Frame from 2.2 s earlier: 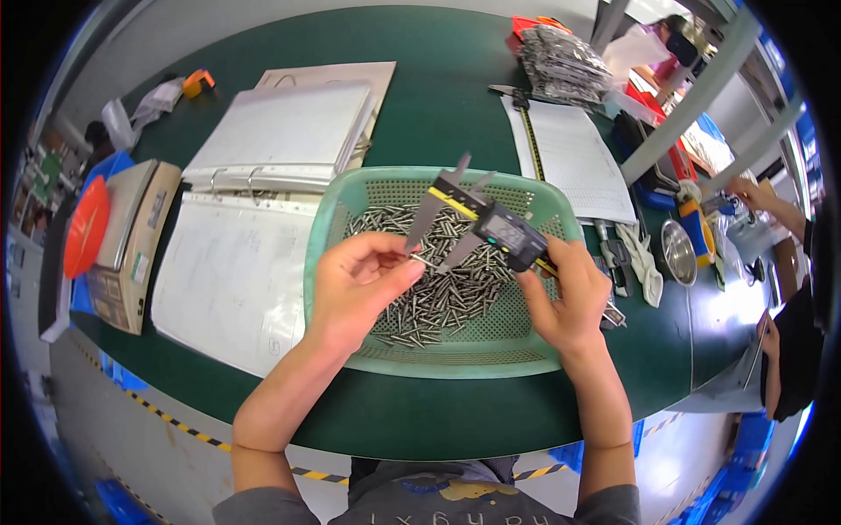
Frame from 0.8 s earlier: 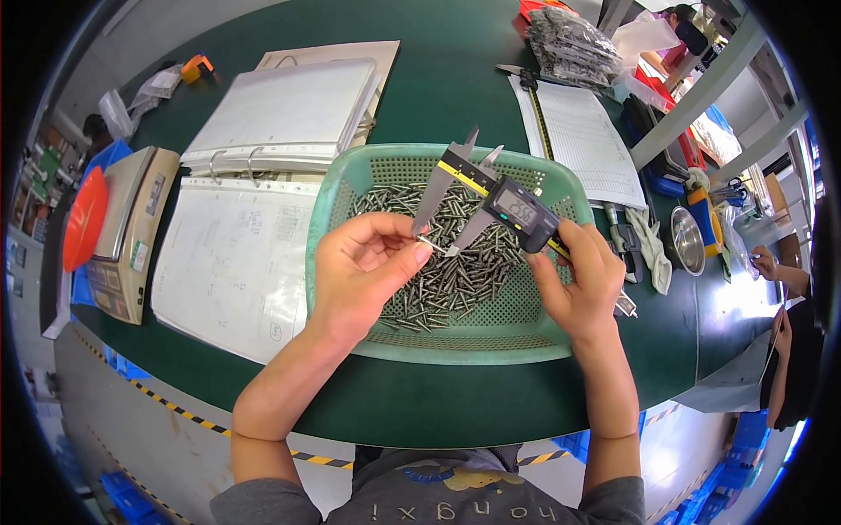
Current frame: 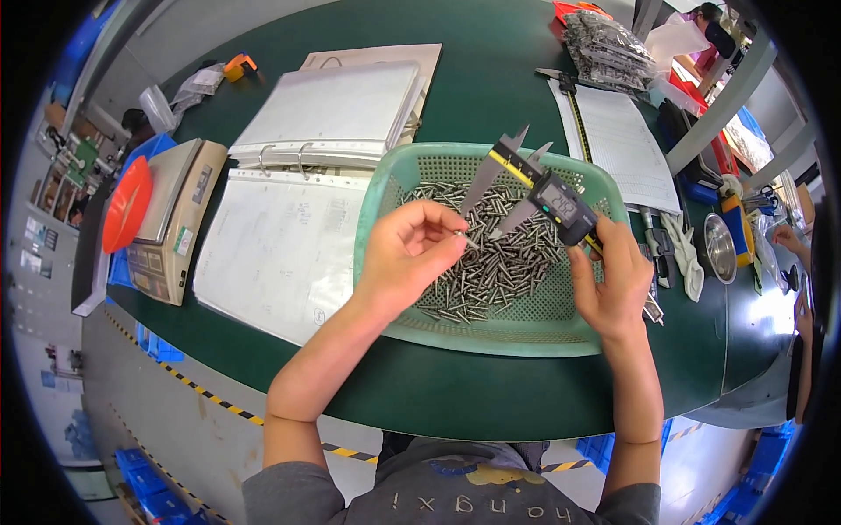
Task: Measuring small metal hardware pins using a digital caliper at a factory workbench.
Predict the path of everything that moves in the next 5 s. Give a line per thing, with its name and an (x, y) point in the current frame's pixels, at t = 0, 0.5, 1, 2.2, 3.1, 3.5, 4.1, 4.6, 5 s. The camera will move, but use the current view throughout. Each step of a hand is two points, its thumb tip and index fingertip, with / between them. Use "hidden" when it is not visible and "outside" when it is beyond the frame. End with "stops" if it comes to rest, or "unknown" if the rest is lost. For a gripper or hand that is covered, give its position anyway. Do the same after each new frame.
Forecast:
digital caliper: (557, 203) (550, 201) (541, 211) (535, 202) (535, 203) (538, 203) (553, 192) (756, 260) (759, 231)
left hand: (465, 243)/(459, 224) (413, 210)/(420, 207) (406, 213)/(414, 207) (406, 233)/(411, 222) (410, 223)/(408, 216) (414, 210)/(412, 196) (406, 208)/(403, 192) (349, 243)/(341, 235) (340, 246)/(333, 238)
right hand: (575, 246)/(593, 218) (568, 241)/(587, 215) (547, 244)/(569, 218) (542, 239)/(566, 218) (540, 239)/(566, 218) (545, 240)/(569, 218) (569, 227)/(594, 203) (751, 265)/(746, 277) (754, 235)/(752, 247)

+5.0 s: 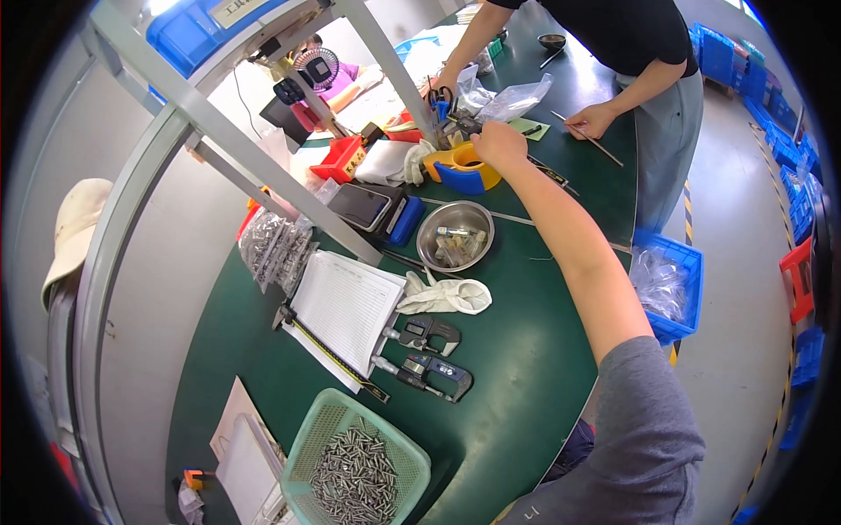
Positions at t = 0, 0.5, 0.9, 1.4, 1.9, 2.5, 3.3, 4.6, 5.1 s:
digital caliper: (469, 126) (460, 130) (474, 124) (477, 110) (425, 252) (320, 435) (335, 443) (323, 459) (320, 463)
left hand: outside outside outside outside outside (320, 493)/(310, 483) (324, 503)/(317, 492) (341, 483)/(333, 487) (333, 488)/(325, 492)
right hand: (471, 137)/(487, 138) (466, 139)/(478, 138) (476, 134)/(491, 133) (478, 122)/(493, 123) (447, 268)/(448, 243) (350, 445)/(328, 431) (361, 450)/(342, 438) (356, 458)/(339, 443) (348, 468)/(337, 450)

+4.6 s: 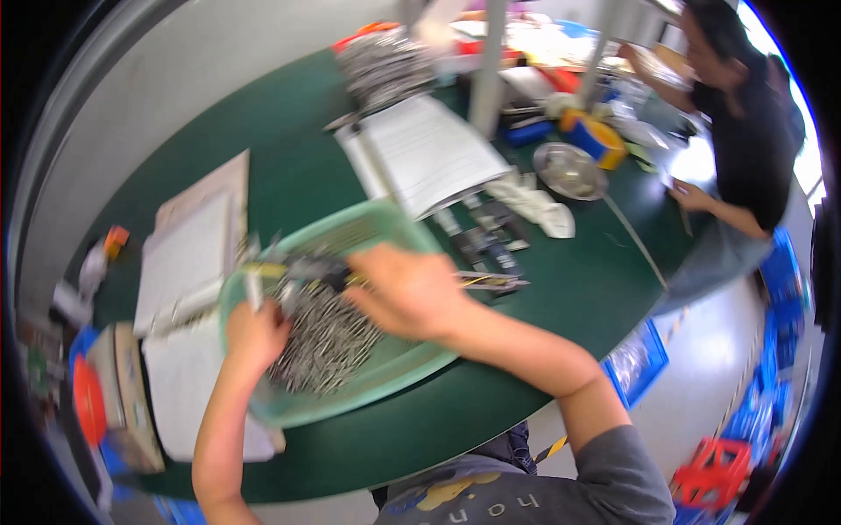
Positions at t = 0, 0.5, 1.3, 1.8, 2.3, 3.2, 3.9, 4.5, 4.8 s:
digital caliper: (322, 272) (316, 275) (315, 281) (344, 267) (353, 263) (347, 269) (337, 251) (312, 269) (332, 260)
small metal pin: hidden hidden (262, 324) (291, 321) (297, 319) (295, 323) hidden hidden hidden
left hand: (288, 320)/(275, 320) (273, 322)/(261, 322) (268, 330)/(258, 317) (287, 328)/(275, 312) (291, 325)/(282, 309) (290, 330)/(281, 315) (294, 306)/(289, 295) (264, 308)/(277, 296) (290, 328)/(289, 318)
right hand: (360, 295)/(360, 263) (341, 301)/(350, 271) (346, 304)/(351, 269) (371, 289)/(368, 259) (380, 285)/(378, 256) (374, 292)/(383, 265) (363, 281)/(365, 249) (334, 299)/(347, 272) (359, 288)/(363, 255)

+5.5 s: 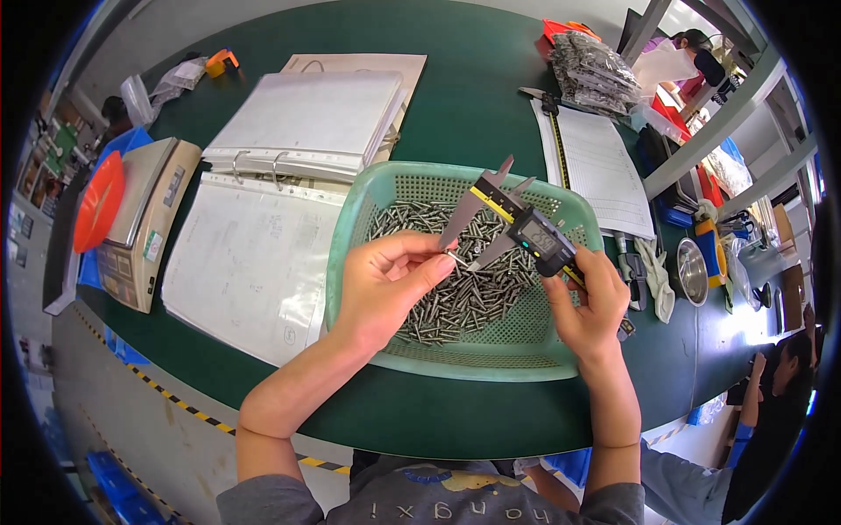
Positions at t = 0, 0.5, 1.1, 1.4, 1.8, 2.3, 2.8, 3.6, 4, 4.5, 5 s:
digital caliper: (539, 240) (537, 242) (528, 243) (519, 247) (517, 235) (491, 245) (483, 247) (498, 254) (543, 258) (574, 263) (587, 239)
small metal pin: (459, 260) (456, 260) (450, 262) (436, 262) hidden hidden hidden hidden hidden hidden hidden
left hand: (446, 264)/(452, 240) (443, 261)/(447, 242) (442, 265)/(443, 243) (437, 273)/(435, 251) (376, 212)/(386, 223) (386, 209)/(388, 228) (386, 225)/(384, 229) (425, 245)/(426, 241) (496, 275)/(490, 267) (515, 283)/(505, 279) (494, 254)/(483, 243)
right hand: (547, 276)/(569, 251) (546, 277)/(570, 253) (539, 280)/(562, 260) (531, 283)/(553, 257) (525, 271)/(549, 249) (503, 279)/(541, 271) (491, 283)/(519, 265) (515, 287)/(547, 273) (547, 290)/(577, 273) (560, 286)/(588, 273) (581, 268)/(603, 258)

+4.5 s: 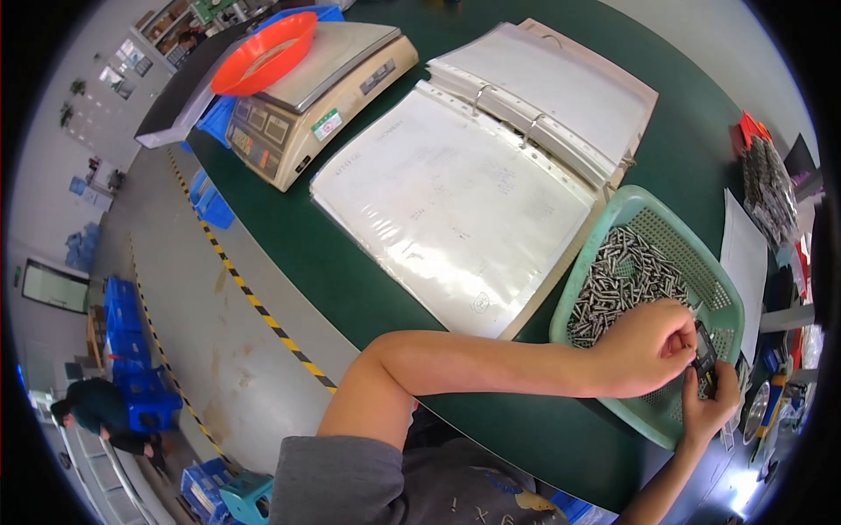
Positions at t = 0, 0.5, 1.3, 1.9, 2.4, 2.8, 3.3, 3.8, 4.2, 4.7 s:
digital caliper: (706, 357) (721, 342) (730, 331) (732, 333) (719, 336) (711, 339) (751, 328) (734, 329) (720, 327) (717, 326)
small metal pin: hidden hidden (403, 94) (384, 139) (380, 153) (369, 142) (520, 208) (685, 316) (678, 316) (676, 316)
left hand: (686, 356)/(682, 349) (692, 325)/(691, 313) (402, 91)/(402, 85) (381, 133)/(378, 128) (377, 147)/(372, 141) (372, 145)/(363, 139) (702, 300)/(704, 280) (676, 318)/(684, 299) (670, 318)/(678, 296) (670, 319)/(676, 297)
right hand: (687, 370)/(710, 371) (705, 363)/(722, 364) (721, 367)/(736, 357) (719, 367)/(734, 358) (707, 364)/(726, 357) (701, 367)/(724, 359) (727, 353)/(742, 348) (713, 355)/(745, 341) (706, 359)/(741, 333) (703, 356)/(730, 344)

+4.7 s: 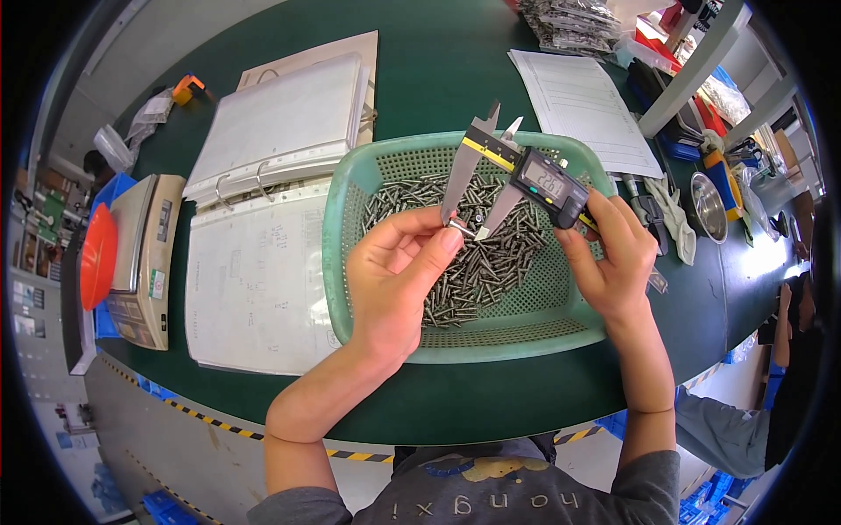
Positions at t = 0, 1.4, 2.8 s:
digital caliper: (551, 188) (506, 182) (583, 176)
small metal pin: (463, 230) (400, 208) hidden
left hand: (452, 240)/(449, 213) (391, 206)/(391, 204) (482, 225)/(479, 207)
right hand: (560, 228)/(583, 192) (516, 224)/(545, 203) (589, 218)/(602, 189)

